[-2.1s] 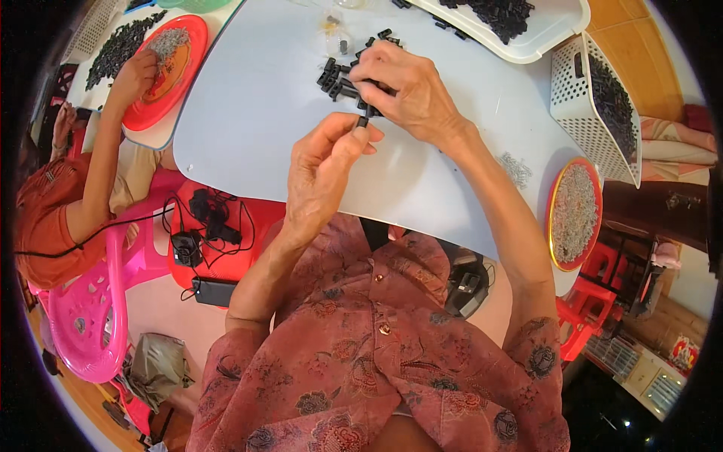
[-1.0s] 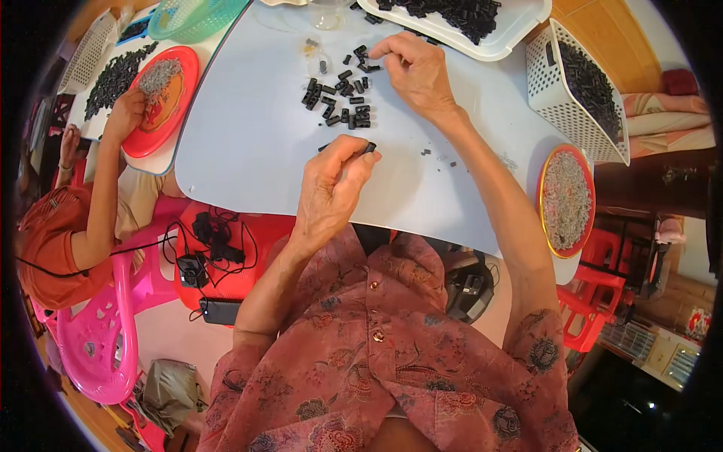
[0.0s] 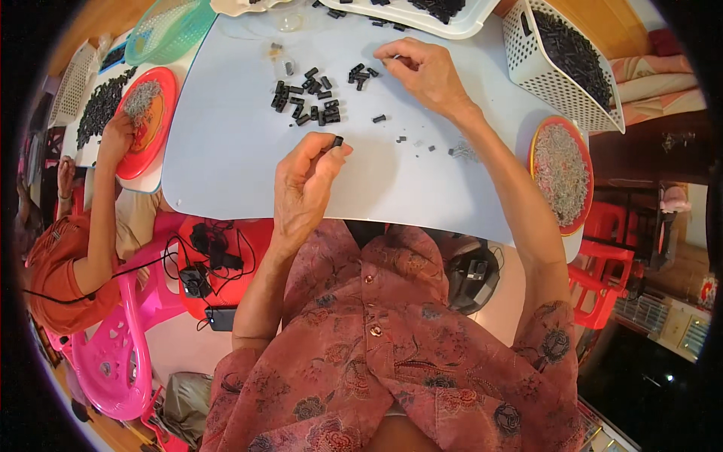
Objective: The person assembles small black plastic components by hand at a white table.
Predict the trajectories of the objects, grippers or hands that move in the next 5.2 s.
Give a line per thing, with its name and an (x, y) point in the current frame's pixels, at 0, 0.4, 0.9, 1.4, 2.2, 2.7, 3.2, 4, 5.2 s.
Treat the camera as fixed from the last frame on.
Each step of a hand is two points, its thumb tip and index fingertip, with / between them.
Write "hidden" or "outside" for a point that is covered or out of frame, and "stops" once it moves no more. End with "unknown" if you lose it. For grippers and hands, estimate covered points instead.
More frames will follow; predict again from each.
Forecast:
black plastic sleeve: (338, 141) (342, 143) (398, 153) (399, 146) (405, 154) (402, 144) (408, 141) hidden hidden
black plastic plunger pin: (373, 72) (376, 73) (402, 90) (405, 138) (408, 150) (406, 133) (410, 135) hidden hidden
black plastic sleeve: (302, 152) (302, 152) (302, 152) (302, 152) (302, 152) (302, 152) (302, 152) (302, 152) (329, 157)
left hand: (335, 152)/(343, 154) (340, 153)/(349, 152) (388, 161)/(400, 162) (398, 155)/(406, 150) (404, 160)/(411, 162) (396, 152)/(403, 156) (398, 146)/(415, 151) (431, 230)/(438, 236) (327, 171)/(336, 141)
right hand: (390, 64)/(380, 56) (384, 75)/(381, 67) (411, 98)/(405, 87) (415, 134)/(403, 126) (421, 150)/(410, 141) (407, 159)/(407, 122) (404, 158)/(412, 129) (527, 69)/(531, 56) (352, 167)/(356, 155)

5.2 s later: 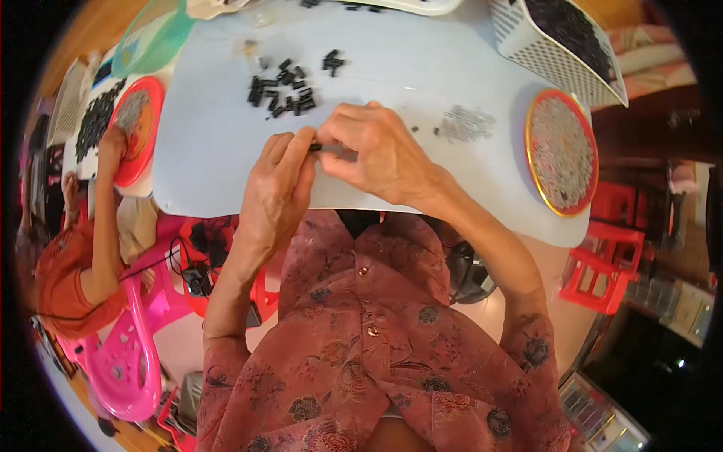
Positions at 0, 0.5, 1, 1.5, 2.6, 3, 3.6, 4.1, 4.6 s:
black plastic sleeve: (315, 147) (342, 134) (352, 133) (376, 129) (374, 126) (383, 135) (370, 131) (372, 135) (345, 138)
small metal spring: hidden hidden hidden (400, 109) (390, 120) hidden hidden hidden hidden
left hand: (308, 160)/(313, 128) (342, 143)/(351, 139) (352, 143)/(359, 134) (374, 138)/(386, 139) (380, 138)/(382, 126) (383, 147)/(384, 143) (371, 141)/(377, 132) (372, 147)/(377, 138) (348, 150)/(350, 139)
right hand: (332, 154)/(335, 142) (444, 108)/(442, 105) (400, 117)/(407, 115) (407, 109)/(395, 103) (406, 122)/(396, 113) (400, 134)/(388, 124) (449, 110)/(446, 102) (451, 114)/(454, 115) (395, 102)/(395, 95)

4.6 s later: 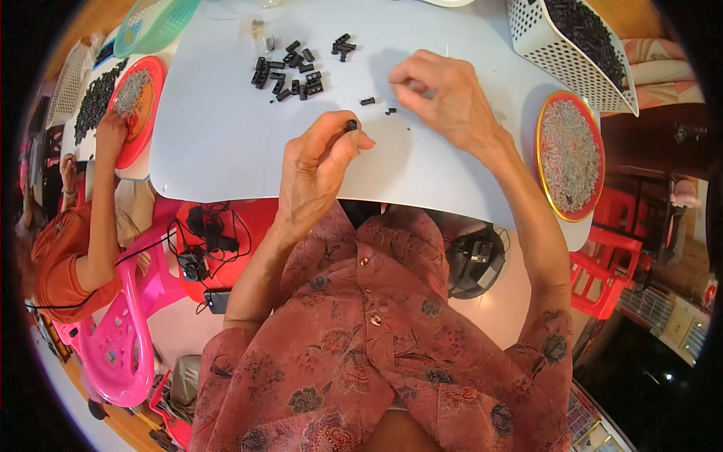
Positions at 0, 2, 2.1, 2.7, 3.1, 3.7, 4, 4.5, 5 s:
black plastic sleeve: (351, 125) (373, 114) (370, 112) (376, 117) (375, 118) (387, 126) hidden hidden hidden
black plastic plunger pin: (367, 102) (376, 105) (373, 102) (377, 105) (376, 107) (388, 120) hidden hidden hidden
small black plastic part: hidden hidden hidden hidden hidden hidden hidden (353, 47) (369, 64)
left hand: (353, 139)/(356, 127) (373, 126)/(378, 133) (372, 123)/(378, 131) (361, 109)/(383, 129) (359, 112)/(382, 126) (357, 110)/(379, 123) (350, 105)/(380, 123) (360, 117)/(380, 137) (364, 119)/(381, 128)
right hand: (405, 92)/(405, 85) (392, 124)/(379, 105) (394, 126)/(381, 101) (375, 133)/(371, 97) (373, 136)/(369, 99) (389, 138)/(405, 111) (566, 40)/(577, 24) (368, 34)/(355, 26) (377, 75)/(374, 61)

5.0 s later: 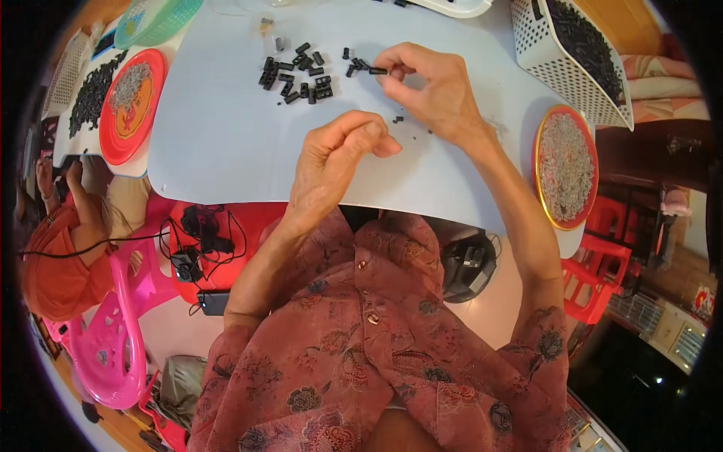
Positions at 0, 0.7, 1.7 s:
small black plastic part: (377, 71) (383, 124) (387, 127)
left hand: (372, 127)/(387, 136) (378, 134)/(381, 119) (384, 135)/(387, 125)
right hand: (385, 82)/(382, 68) (396, 130)/(399, 129) (468, 118)/(472, 120)

